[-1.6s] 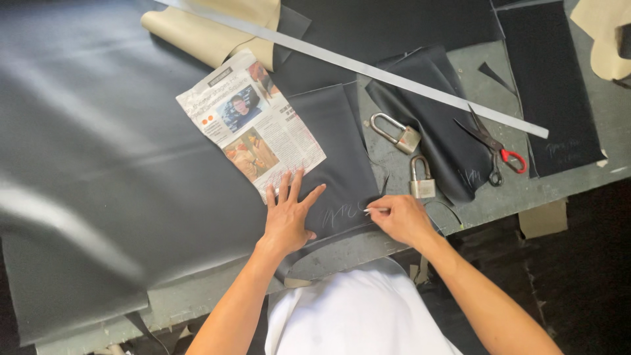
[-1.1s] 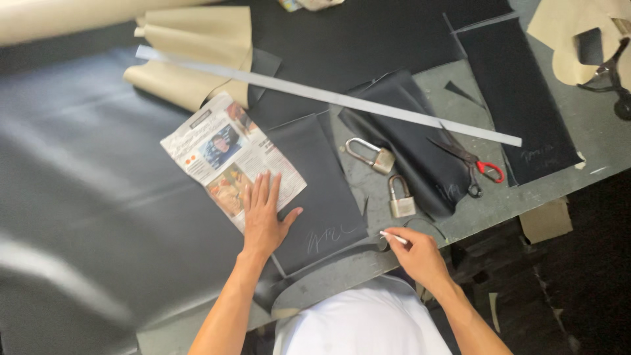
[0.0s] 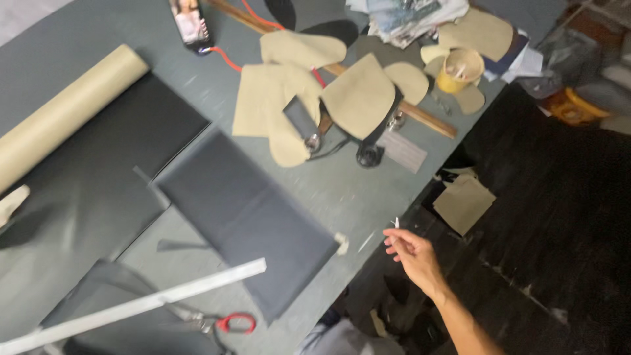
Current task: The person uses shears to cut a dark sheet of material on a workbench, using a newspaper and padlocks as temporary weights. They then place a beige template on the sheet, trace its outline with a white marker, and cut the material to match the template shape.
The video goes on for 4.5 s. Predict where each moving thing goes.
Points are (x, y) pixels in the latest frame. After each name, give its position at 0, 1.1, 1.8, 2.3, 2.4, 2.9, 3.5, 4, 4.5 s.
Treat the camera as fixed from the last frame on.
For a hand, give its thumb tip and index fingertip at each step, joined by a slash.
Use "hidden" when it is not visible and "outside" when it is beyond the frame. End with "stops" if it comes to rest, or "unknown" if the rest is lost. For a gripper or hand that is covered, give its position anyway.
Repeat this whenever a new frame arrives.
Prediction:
white marker stick: (396, 225) hidden hidden outside outside (333, 137) (361, 45) (399, 62) (399, 61)
rounded beige template: (406, 82) (406, 82) (351, 48) (344, 11) (334, 20) (327, 166) outside (302, 351) (304, 315)
rounded black leather piece: hidden hidden (337, 96) (337, 96) (337, 96) (337, 96) (337, 96) (375, 105) (382, 99)
left hand: (93, 340)/(88, 342) outside (346, 67)/(325, 50) (346, 48)/(340, 36) (333, 50)/(323, 51) (334, 181)/(308, 182) outside outside (312, 328)/(288, 326)
right hand: (394, 231)/(384, 226) outside outside outside outside (341, 146)/(331, 145) (348, 59)/(351, 51) (387, 73)/(386, 63) (389, 70)/(389, 62)

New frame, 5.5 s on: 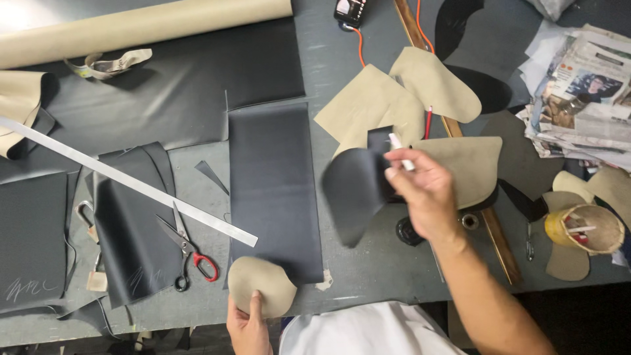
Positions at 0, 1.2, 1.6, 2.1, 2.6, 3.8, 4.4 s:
white marker stick: (401, 152) (197, 241) (154, 273) (74, 244) outside outside outside
rounded beige template: (260, 286) (235, 272) (201, 292) (144, 251) (130, 219) stops
rounded black leather piece: (353, 192) (227, 277) (199, 315) (134, 292) (118, 265) stops
small black leather rectangle with beige back: (32, 242) (32, 242) (32, 242) (11, 266) (39, 251) (0, 244) outside
left hand: (256, 294)/(246, 279) (212, 269)/(223, 253) (165, 289)/(166, 273) outside outside (30, 291)/(33, 254) (28, 291)/(31, 253)
right hand: (390, 174)/(390, 157) (258, 249)/(248, 234) (210, 275)/(212, 255) (149, 249)/(153, 232) (13, 301)/(21, 278) (59, 293)/(64, 287) (49, 290)/(58, 288)

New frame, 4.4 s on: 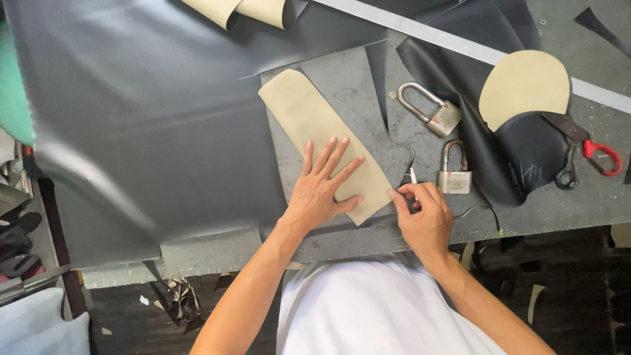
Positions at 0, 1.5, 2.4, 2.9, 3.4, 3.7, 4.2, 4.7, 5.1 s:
white marker stick: (414, 181) (418, 172) (418, 135) (424, 142) stops
small black leather rectangle with beige back: (325, 148) (330, 147) (330, 175) (345, 181) (346, 180) (317, 186) (293, 202) stops
left hand: (362, 200)/(363, 156) (322, 138)/(274, 104) (335, 203)/(344, 171) (342, 201)/(325, 172) (281, 184)/(260, 163) (250, 205)/(224, 187) (231, 223)/(215, 215) stops
right hand: (392, 195)/(402, 192) (388, 192)/(407, 182) (410, 158)/(415, 143) (359, 207)/(357, 175) (353, 228)/(357, 188) (335, 225)/(333, 186) (314, 218)/(308, 183) (317, 218)/(310, 182) unknown

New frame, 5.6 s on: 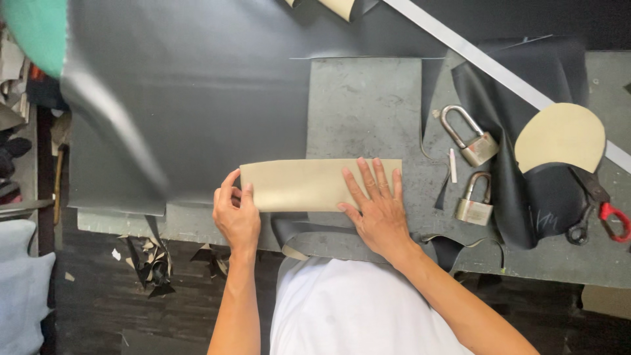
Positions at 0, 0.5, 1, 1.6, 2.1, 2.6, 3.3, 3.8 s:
rounded beige template: (560, 136) (560, 136) (560, 136) (568, 134) (578, 137) (386, 188) hidden hidden
rounded black leather piece: (555, 192) (555, 192) (555, 192) (577, 172) (595, 165) hidden hidden hidden
small black leather rectangle with beige back: (321, 185) (322, 186) (319, 183) (365, 170) (346, 199) (336, 206) (384, 194) (384, 167)
left hand: (249, 188)/(240, 171) (249, 195)/(248, 171) (256, 188)/(244, 173) (291, 164)/(295, 152) (275, 198)/(274, 198) (290, 216)/(280, 184) (367, 200)/(352, 172) (367, 176)/(350, 149)
right hand: (340, 208)/(345, 171) (341, 208)/(344, 171) (377, 201)/(379, 167) (553, 154)/(581, 173) (571, 145)/(586, 146) (407, 204)/(409, 177) (408, 207)/(406, 186) (448, 188)/(463, 157)

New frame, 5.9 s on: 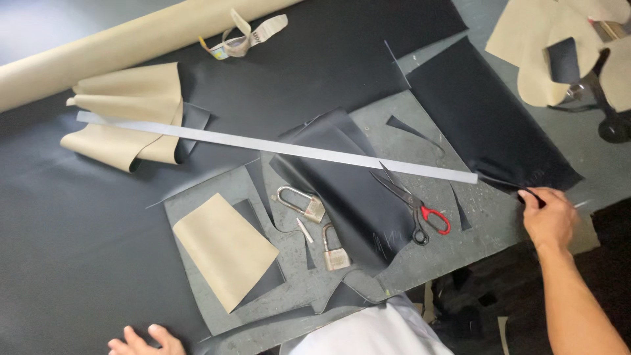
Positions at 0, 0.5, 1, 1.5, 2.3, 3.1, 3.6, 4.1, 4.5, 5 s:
folded black leather piece with beige back: (347, 189) (347, 189) (347, 189) (347, 189) (354, 186) (380, 197) (371, 189) (370, 171) (356, 172) (253, 244)
long black leather rectangle: (490, 118) (486, 97) (496, 115) (496, 115) (496, 115) (496, 115) (496, 115) (496, 115) (496, 115) hidden
long metal ruler: (279, 148) (279, 148) (279, 148) (279, 148) (286, 147) (275, 108) (264, 108) (256, 98) stops
shears with red and black handles: (413, 202) (413, 202) (413, 202) (427, 192) (460, 190) (460, 190) (460, 190) (460, 190) (460, 190) hidden
left hand: (143, 328)/(117, 333) (153, 334)/(127, 341) (172, 333)/(141, 337) (184, 329)/(151, 333) (390, 259)/(379, 222) (390, 269)/(398, 245) (408, 227)/(418, 213) (317, 207)/(296, 185) (200, 314)/(173, 313) outside
right hand: (521, 189)/(532, 190) (560, 148)/(564, 140) (461, 154)/(464, 151) (414, 184)/(419, 158) (399, 160)/(409, 150) (372, 92)/(376, 87) (394, 94)/(390, 82) (383, 212)/(370, 191) (381, 201)/(369, 185) (325, 177)/(318, 162)

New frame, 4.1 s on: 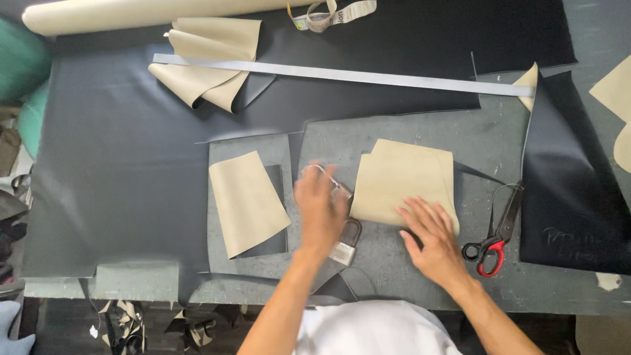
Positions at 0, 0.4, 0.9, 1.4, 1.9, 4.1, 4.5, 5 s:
small black leather rectangle with beige back: (248, 203) (248, 203) (248, 203) (248, 203) (248, 203) (248, 203) (252, 234) (272, 190)
folded black leather piece with beige back: (406, 184) (391, 179) (265, 201) stops
large black leather sheet with beige roll: (128, 158) (128, 158) (128, 158) (153, 171) (161, 160) (100, 200) (86, 197) (74, 188)
bunch of beige and black leather pieces: (209, 61) (209, 61) (209, 61) (209, 61) (209, 61) (93, 69) (67, 93) (67, 93)
left hand: (342, 195)/(331, 166) (207, 237)/(188, 225) (83, 252)/(67, 245) (48, 252)/(29, 250) (70, 257)/(37, 247) (7, 320)/outside (118, 328)/(142, 285) outside/(207, 334)
right hand: (405, 230)/(402, 204) (409, 218)/(404, 197) (363, 171)/(363, 153) (204, 53)/(194, 39) (200, 5)/outside outside/(170, 1) (194, 231)/(211, 186) (236, 201)/(245, 170)

